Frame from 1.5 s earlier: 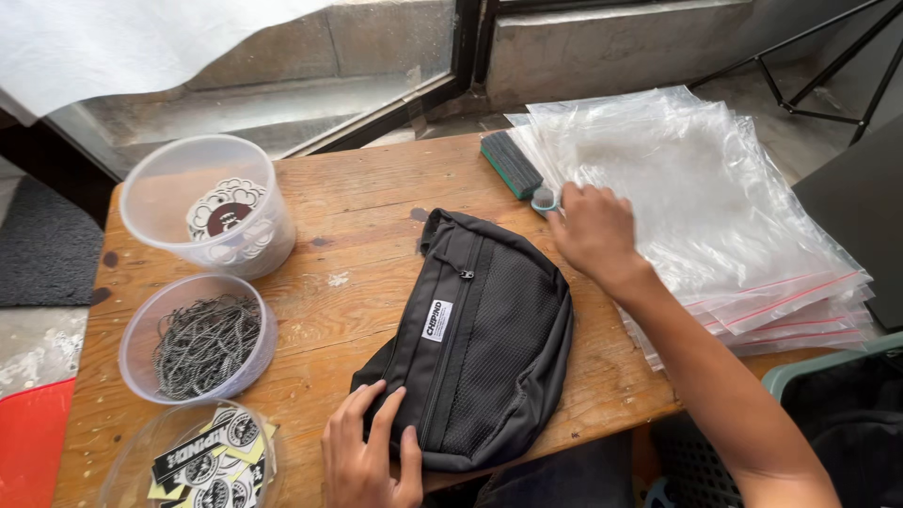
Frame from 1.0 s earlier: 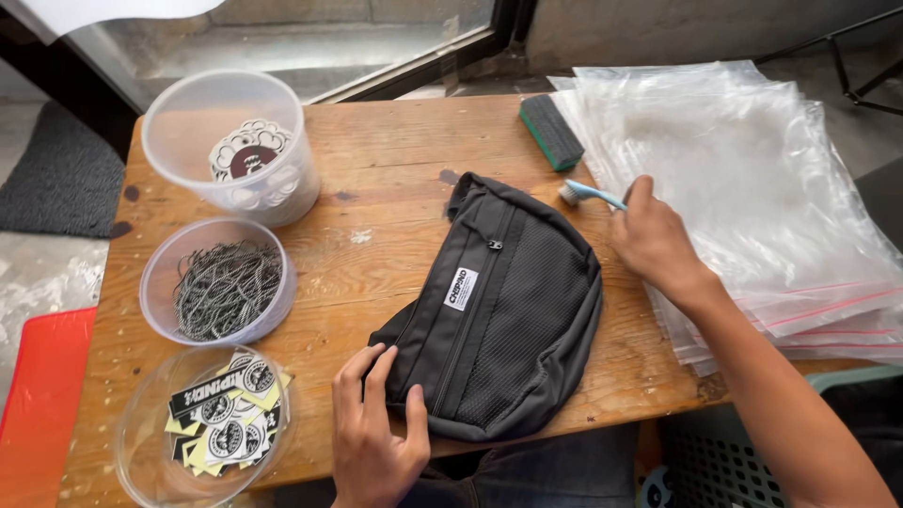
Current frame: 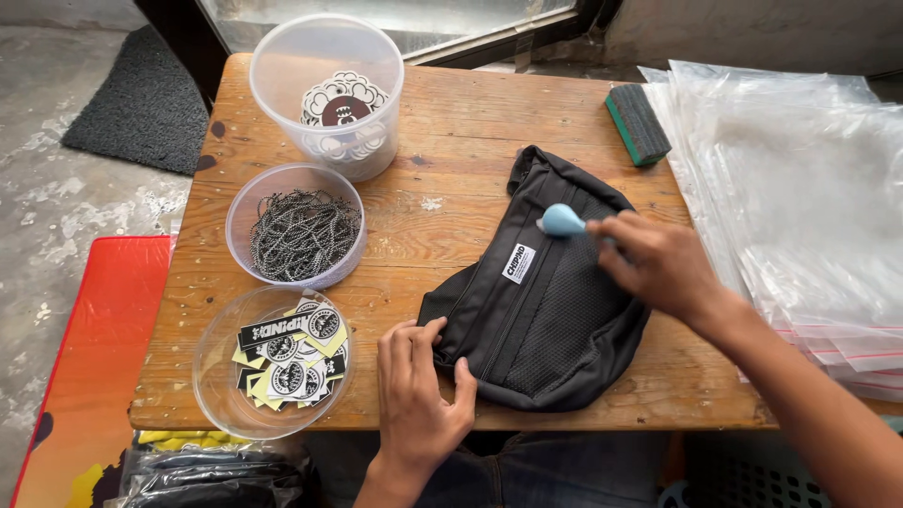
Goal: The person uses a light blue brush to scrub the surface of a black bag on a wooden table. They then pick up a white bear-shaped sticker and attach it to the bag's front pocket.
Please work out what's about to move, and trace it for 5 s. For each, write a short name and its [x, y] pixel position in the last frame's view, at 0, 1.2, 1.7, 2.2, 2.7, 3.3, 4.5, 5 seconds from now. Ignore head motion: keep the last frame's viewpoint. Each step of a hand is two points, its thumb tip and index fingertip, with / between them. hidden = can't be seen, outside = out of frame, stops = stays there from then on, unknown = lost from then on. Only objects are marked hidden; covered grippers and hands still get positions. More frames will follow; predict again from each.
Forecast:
light blue brush: [578, 224] [578, 146] [587, 167] [575, 178] [612, 201] [686, 315] [634, 361] [665, 404]
black waist bag: [550, 285] [555, 287] [556, 286] [556, 286] [558, 286] [562, 290] [577, 280] [567, 284]
left hand: [460, 361]/[442, 324] [465, 367]/[470, 318] [464, 366]/[469, 318] [462, 368]/[468, 319] [478, 360]/[474, 320] [478, 361]/[476, 323] [559, 366]/[566, 358] [577, 365]/[558, 347]
right hand: [602, 244]/[590, 232] [591, 166]/[581, 156] [596, 182]/[588, 173] [592, 193]/[578, 179] [636, 221]/[619, 206] [706, 320]/[692, 321] [647, 363]/[646, 343] [668, 410]/[689, 383]

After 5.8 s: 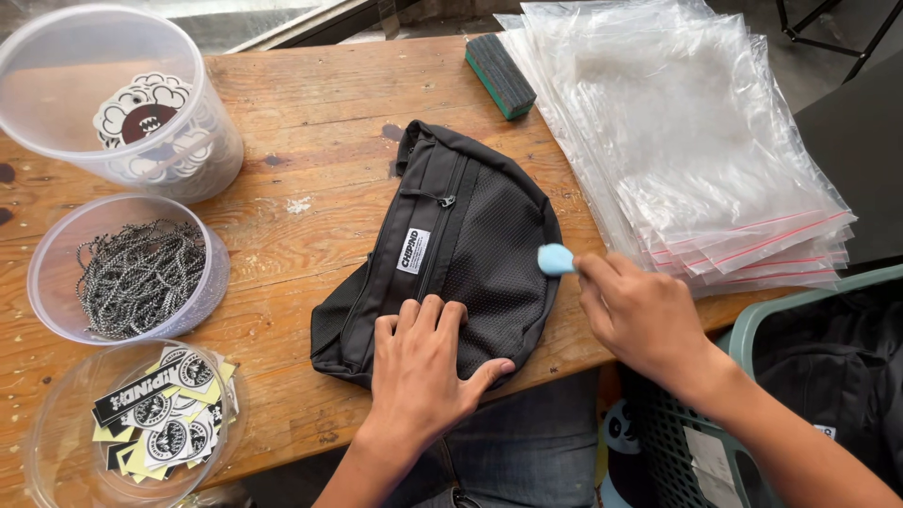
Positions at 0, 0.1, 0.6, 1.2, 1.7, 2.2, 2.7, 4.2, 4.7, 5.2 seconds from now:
light blue brush: [567, 262] [560, 298] [530, 329] [456, 372] [585, 290] [419, 370] [431, 413] [445, 280] [449, 293] [462, 206]
black waist bag: [451, 260] [451, 259] [452, 268] [456, 270] [457, 272] [454, 272] [452, 271] [456, 277] stops
left hand: [513, 363]/[459, 327] [512, 361]/[459, 325] [417, 378]/[414, 342] [398, 389]/[393, 335] [396, 391]/[386, 333] [362, 373]/[353, 323] [344, 386]/[349, 325] [372, 372]/[374, 341] [380, 364]/[377, 342] [380, 365]/[381, 339]
right hand: [584, 285]/[583, 267] [580, 317]/[575, 304] [547, 340]/[530, 322] [474, 381]/[460, 374] [608, 311]/[601, 294] [459, 384]/[428, 370] [443, 409]/[427, 414] [473, 289]/[455, 279] [476, 298]/[456, 295] [486, 222]/[468, 211]

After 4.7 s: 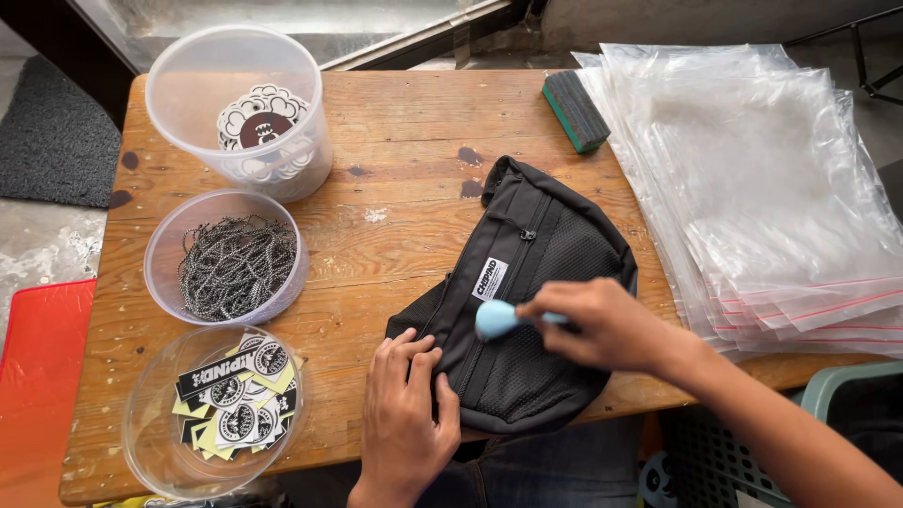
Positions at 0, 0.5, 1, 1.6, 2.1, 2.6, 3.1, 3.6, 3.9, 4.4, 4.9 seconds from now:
light blue brush: [515, 317] [535, 234] [535, 201] [539, 275] [565, 205] [592, 220] [656, 310] [543, 407] [487, 364] [558, 423] [666, 346]
left hand: [442, 378]/[441, 357] [441, 379]/[446, 354] [441, 381]/[445, 356] [441, 379]/[445, 354] [441, 378]/[443, 355] [443, 375]/[441, 354] [443, 375]/[440, 355] [441, 378]/[438, 360] [412, 386]/[440, 358] [461, 389]/[440, 357] [462, 388]/[444, 362]
right hand: [541, 326]/[523, 320] [557, 252]/[540, 239] [553, 215]/[538, 202] [558, 292]/[547, 280] [577, 223]/[567, 207] [610, 244]/[603, 226] [676, 322]/[668, 317] [562, 398]/[547, 403] [505, 373]/[491, 365] [585, 435]/[568, 422] [696, 382]/[674, 351]

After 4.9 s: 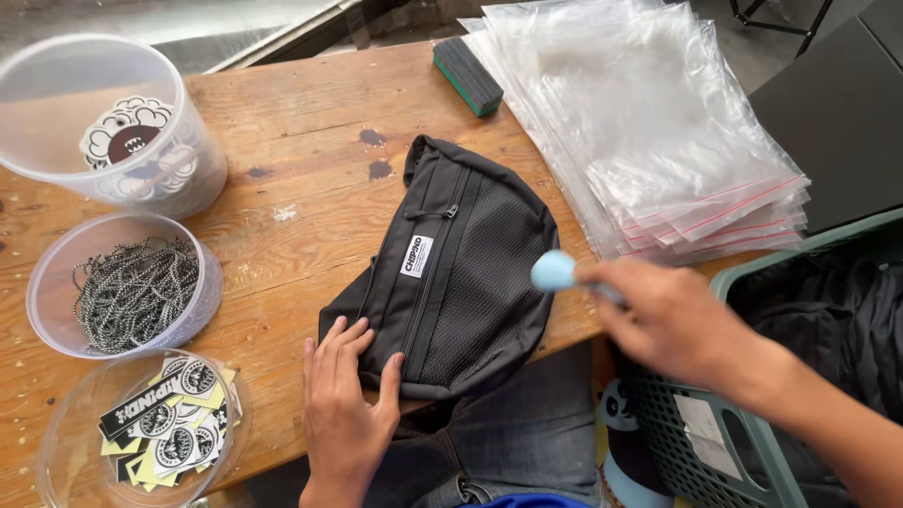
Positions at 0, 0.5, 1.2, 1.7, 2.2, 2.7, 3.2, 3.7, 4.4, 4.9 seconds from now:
light blue brush: [571, 277] [540, 249] [475, 187] [396, 274] [382, 343] [409, 258] [451, 195] [526, 146] [565, 212] [567, 212]
left hand: [397, 359]/[375, 338] [397, 360]/[375, 337] [390, 359]/[371, 337] [388, 367]/[327, 324] [390, 383]/[313, 324] [388, 374]/[362, 326] [390, 373]/[367, 327] [448, 360]/[434, 325] [514, 346]/[497, 329] [516, 343]/[513, 330]
right hand: [601, 303]/[578, 280] [563, 284]/[549, 252] [503, 212]/[490, 195] [427, 275]/[408, 273] [402, 354]/[390, 347] [435, 263]/[418, 256] [473, 204]/[457, 197] [541, 157]/[530, 141] [583, 223]/[579, 217] [581, 232]/[579, 212]

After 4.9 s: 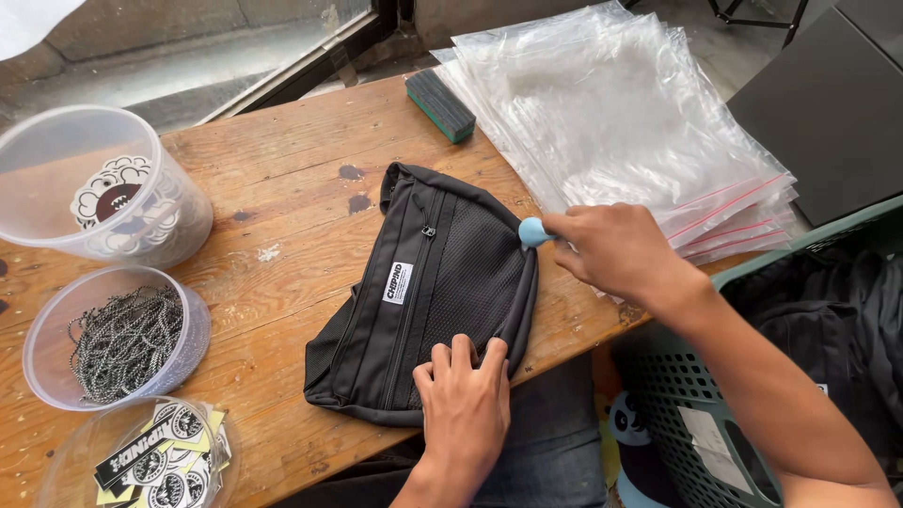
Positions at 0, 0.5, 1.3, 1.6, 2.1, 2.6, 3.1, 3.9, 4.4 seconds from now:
light blue brush: [543, 233] [559, 217] [464, 325] [436, 389] [467, 361] [530, 245] [550, 224] [575, 225] [522, 256]
black waist bag: [435, 296] [440, 295] [429, 279] [424, 272] [422, 276] [402, 292] [428, 296] [435, 274] [398, 280]
left hand: [500, 367]/[496, 355] [491, 344]/[479, 349] [428, 306]/[426, 323] [429, 299]/[413, 318] [434, 303]/[433, 315] [405, 330]/[422, 336] [444, 360]/[438, 355] [516, 258]/[505, 270] [482, 267]/[465, 279]
right hand: [559, 252]/[555, 232] [572, 231]/[573, 219] [493, 355]/[482, 331] [470, 412]/[453, 388] [495, 365]/[481, 351] [549, 259]/[542, 249] [528, 255]/[548, 254] [570, 248]/[574, 251] [545, 274]/[532, 264]

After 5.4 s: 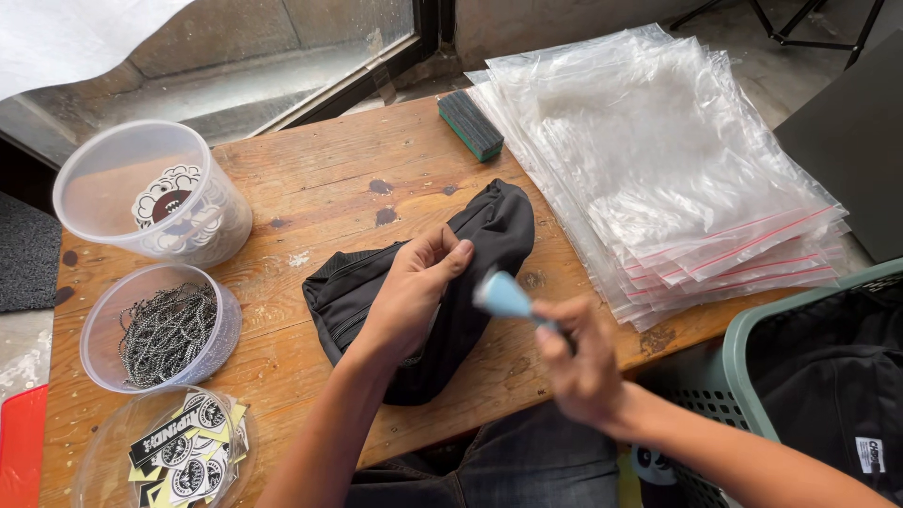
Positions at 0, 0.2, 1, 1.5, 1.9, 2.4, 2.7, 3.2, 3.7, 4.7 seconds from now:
light blue brush: [519, 305] [500, 357] [576, 274] [570, 258] [563, 253] [577, 253] [555, 256] [525, 294] [529, 291] [582, 251]
black waist bag: [427, 291] [425, 283] [439, 290] [441, 300] [446, 299] [448, 296] [442, 301] [438, 303] [433, 298] [458, 286]
left hand: [464, 237]/[460, 260] [476, 251]/[468, 271] [536, 321]/[517, 312] [510, 292]/[495, 296] [526, 274]/[510, 276] [513, 309]/[508, 309] [491, 285]/[491, 299] [485, 266]/[487, 284] [488, 257]/[488, 272] [470, 331]/[458, 335]
right hand: [548, 333]/[537, 316] [521, 370]/[513, 347] [542, 295]/[558, 303] [553, 284]/[572, 290] [552, 277]/[570, 286] [564, 275]/[573, 287] [547, 279]/[565, 286] [538, 305]/[537, 306] [541, 308]/[544, 308] [532, 275]/[569, 280]

